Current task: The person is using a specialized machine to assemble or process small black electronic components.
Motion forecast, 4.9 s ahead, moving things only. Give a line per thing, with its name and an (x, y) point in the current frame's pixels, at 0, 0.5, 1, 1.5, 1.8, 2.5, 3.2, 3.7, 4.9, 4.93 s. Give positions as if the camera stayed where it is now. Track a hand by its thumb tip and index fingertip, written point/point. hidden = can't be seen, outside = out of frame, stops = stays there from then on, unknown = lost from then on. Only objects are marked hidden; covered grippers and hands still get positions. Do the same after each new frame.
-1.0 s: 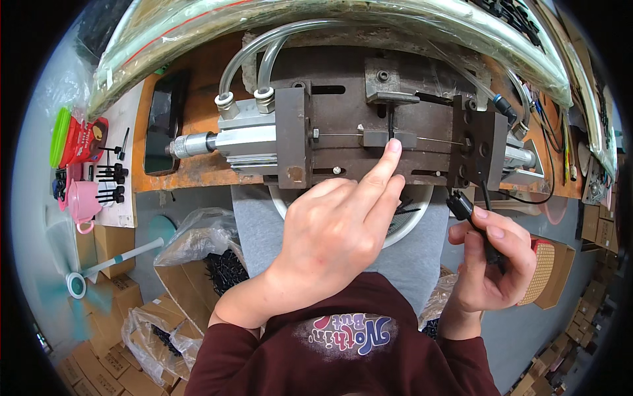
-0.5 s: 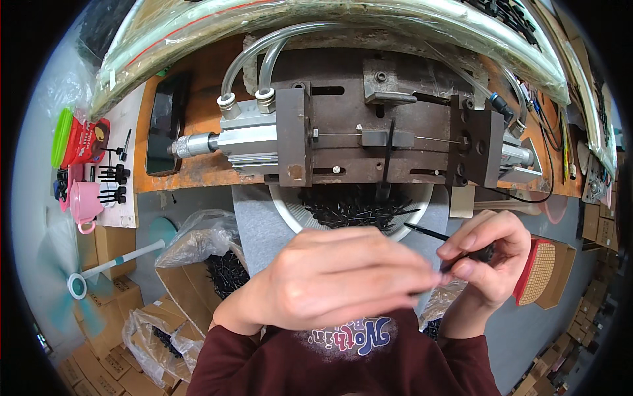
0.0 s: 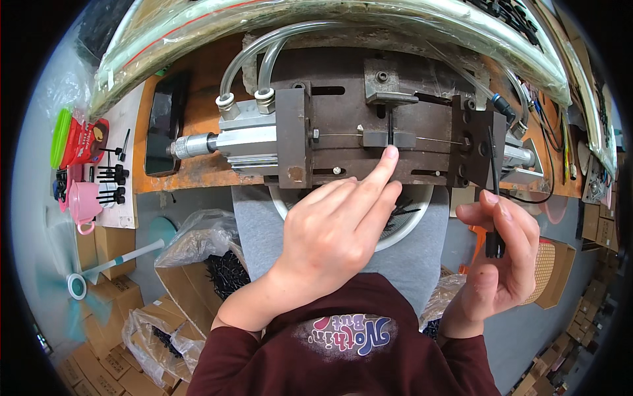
black plastic stem with cap: (494, 198) (441, 186) (395, 124) (389, 212) hidden hidden hidden hidden hidden hidden
bunch of black plastic stems: hidden hidden hidden hidden (490, 13) (473, 0) hidden (476, 185) (495, 198) (495, 199)
left hand: (380, 208)/(391, 184) (378, 211)/(388, 189) (398, 352)/(390, 342) outside (379, 392)/(401, 373) (382, 324)/(398, 304) (382, 311)/(396, 292) (399, 238)/(423, 180) (390, 205)/(391, 183) (388, 206)/(391, 182)
right hand: (463, 260)/(489, 205) (426, 217)/(436, 197) (388, 205)/(391, 186) (557, 62)/(556, 45) (521, 29)/outside (491, 13)/outside unknown

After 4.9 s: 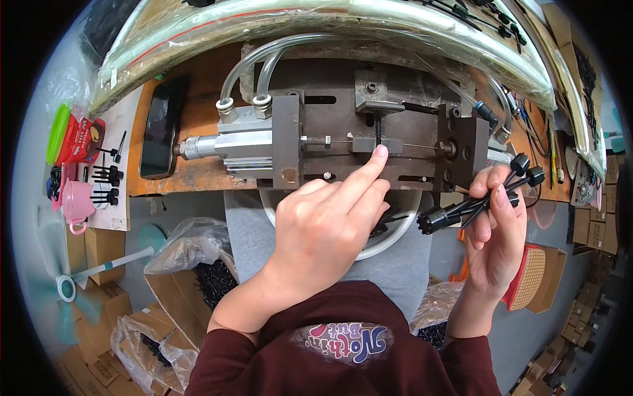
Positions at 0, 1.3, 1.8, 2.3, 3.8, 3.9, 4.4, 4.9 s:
bunch of black plastic stems: (480, 200) (450, 212) (485, 186) (449, 216) hidden hidden hidden hidden
black plastic stem with cap: hidden hidden (378, 132) (377, 160) hidden hidden hidden hidden
black plastic stem with cap: hidden hidden hidden hidden (488, 186) (491, 185) (427, 184) (376, 132)
left hand: (376, 211)/(379, 187) (406, 283)/(422, 236) (373, 210)/(378, 187) (405, 267)/(414, 222) (372, 220)/(375, 197) (372, 214)/(375, 194) (403, 149)/(411, 116) (419, 4)/outside
right hand: (496, 188)/(487, 178) (428, 219)/(428, 195) (479, 208)/(500, 194) (475, 201)/(466, 183) (469, 202)/(489, 163) (479, 219)/(497, 160) (416, 219)/(429, 200) (386, 208)/(382, 191)

